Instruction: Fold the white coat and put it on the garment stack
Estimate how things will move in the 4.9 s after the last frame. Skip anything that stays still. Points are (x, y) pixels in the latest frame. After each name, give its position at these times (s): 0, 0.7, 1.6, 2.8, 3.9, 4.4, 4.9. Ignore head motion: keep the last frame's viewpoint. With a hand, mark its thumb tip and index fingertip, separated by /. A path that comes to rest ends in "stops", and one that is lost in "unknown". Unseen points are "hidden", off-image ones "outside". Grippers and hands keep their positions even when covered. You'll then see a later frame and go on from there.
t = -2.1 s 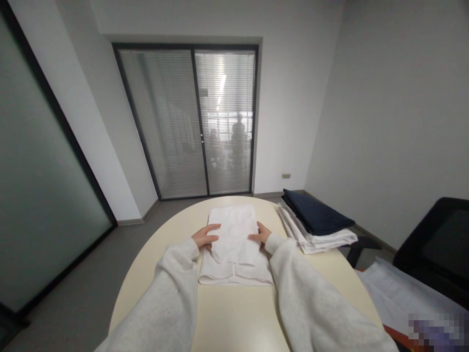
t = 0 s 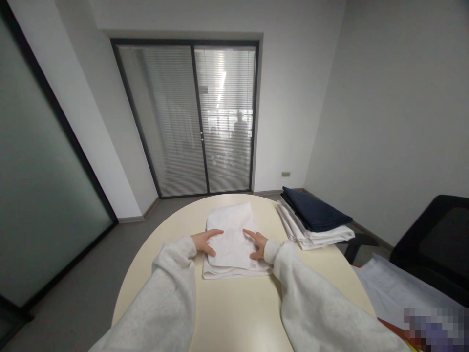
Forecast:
white coat: (233, 240) (232, 239) (233, 239) (231, 243) (238, 249) (235, 267) (235, 269)
left hand: (213, 256)/(221, 234) (217, 243)/(221, 237) (223, 246)/(224, 237) (230, 271)/(232, 259) (247, 303)/(242, 284) (209, 225)/(206, 233) (205, 223)/(205, 224)
right hand: (253, 257)/(245, 232) (246, 255)/(243, 232) (250, 245)/(248, 239) (251, 260)/(247, 251) (254, 233)/(250, 228) (255, 232)/(254, 232) (251, 221)/(257, 226)

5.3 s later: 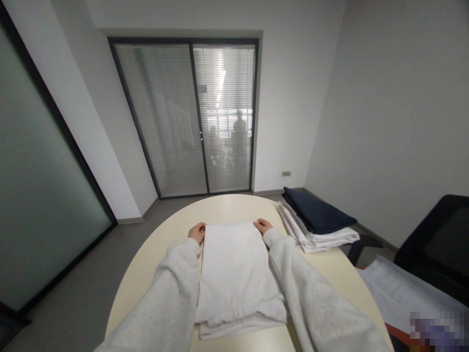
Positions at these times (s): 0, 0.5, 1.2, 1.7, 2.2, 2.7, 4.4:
white coat: (237, 272) (237, 272) (233, 267) (234, 269) (233, 268) (226, 251) (229, 241)
left hand: (205, 231)/(207, 229) (207, 230)/(207, 223) (203, 229)/(204, 222) (215, 234)/(210, 239) (209, 226)/(209, 230) (209, 219)/(211, 215) (223, 242)/(223, 229)
right hand: (253, 223)/(260, 226) (252, 224)/(256, 226) (246, 233)/(245, 217) (240, 242)/(237, 229) unknown

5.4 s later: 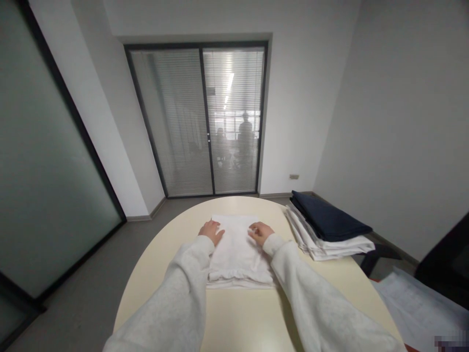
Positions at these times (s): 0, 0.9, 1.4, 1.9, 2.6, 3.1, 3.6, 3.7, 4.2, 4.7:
left hand: (224, 234)/(220, 227) (220, 231)/(215, 226) (218, 244)/(223, 232) unknown
right hand: (249, 238)/(250, 230) (260, 227)/(264, 219) (264, 237)/(256, 222) (261, 234)/(259, 228) (262, 235)/(258, 229) (242, 236)/(239, 229) (243, 243)/(246, 229) (247, 239)/(258, 224) (250, 240)/(257, 226) (250, 242)/(248, 237)

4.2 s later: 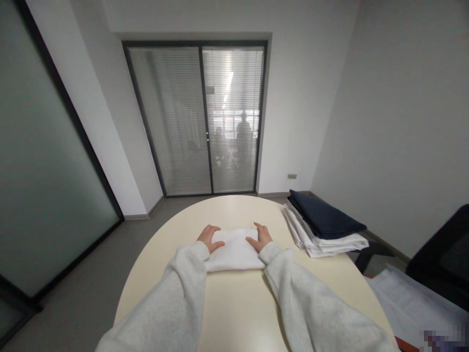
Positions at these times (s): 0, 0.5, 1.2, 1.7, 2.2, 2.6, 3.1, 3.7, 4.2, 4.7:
white coat: (234, 249) (236, 246) (285, 227) (332, 209) (338, 210) stops
left hand: (223, 242)/(220, 231) (218, 233)/(215, 225) (210, 229)/(208, 224) (210, 231)/(208, 225) (210, 232)/(210, 227) (211, 233)/(210, 228) (209, 229)/(211, 225) (218, 239)/(215, 228) stops
right hand: (248, 237)/(255, 224) (248, 239)/(247, 234) unknown

